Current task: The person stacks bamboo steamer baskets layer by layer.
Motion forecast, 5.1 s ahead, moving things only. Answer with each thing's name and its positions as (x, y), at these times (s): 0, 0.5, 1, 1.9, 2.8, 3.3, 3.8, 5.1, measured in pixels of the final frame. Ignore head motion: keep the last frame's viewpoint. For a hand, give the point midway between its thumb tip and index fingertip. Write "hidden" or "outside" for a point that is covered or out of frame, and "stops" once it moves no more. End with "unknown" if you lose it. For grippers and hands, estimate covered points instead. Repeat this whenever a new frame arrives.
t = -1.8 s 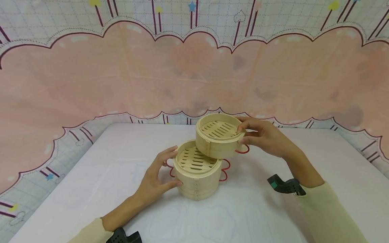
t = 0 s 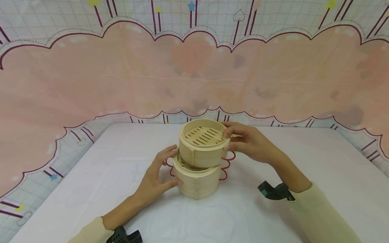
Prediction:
bamboo steamer basket with red handles: (204, 142) (202, 143) (199, 147) (200, 147) (196, 150) (196, 150) (197, 148) (198, 151)
right hand: (221, 144) (220, 145) (216, 149) (216, 148) (211, 150) (212, 148) (213, 147) (215, 151)

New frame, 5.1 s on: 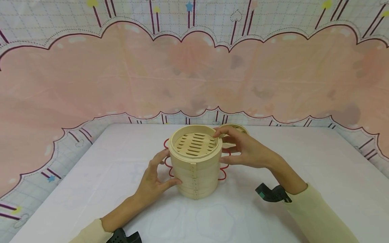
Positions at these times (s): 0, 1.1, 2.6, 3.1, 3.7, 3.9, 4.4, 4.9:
right hand: (213, 149) (214, 146) (215, 146) (215, 146) (222, 134) (228, 127) (246, 130) (246, 138)

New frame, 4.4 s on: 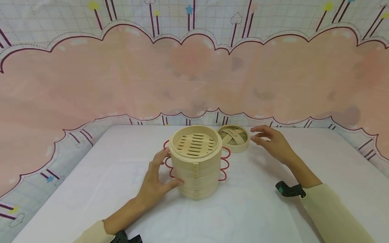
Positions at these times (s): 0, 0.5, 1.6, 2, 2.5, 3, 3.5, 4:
woven bamboo steamer lid: (233, 138) (233, 138) (235, 142) (237, 144) (239, 141) (239, 143) (241, 137) (240, 131)
right hand: (246, 134) (246, 142) (239, 150) (241, 151) (243, 150) (244, 150) (246, 145) (247, 138)

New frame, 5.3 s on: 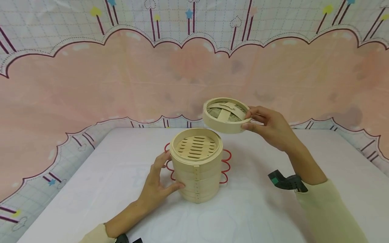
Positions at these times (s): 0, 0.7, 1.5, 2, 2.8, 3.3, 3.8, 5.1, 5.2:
woven bamboo steamer lid: (227, 115) (219, 125) (211, 129) (207, 132) (201, 135) (198, 137) (197, 135) (190, 142) (190, 142)
right hand: (240, 124) (233, 133) (227, 135) (224, 138) (219, 141) (216, 142) (214, 140) (209, 148) (208, 148)

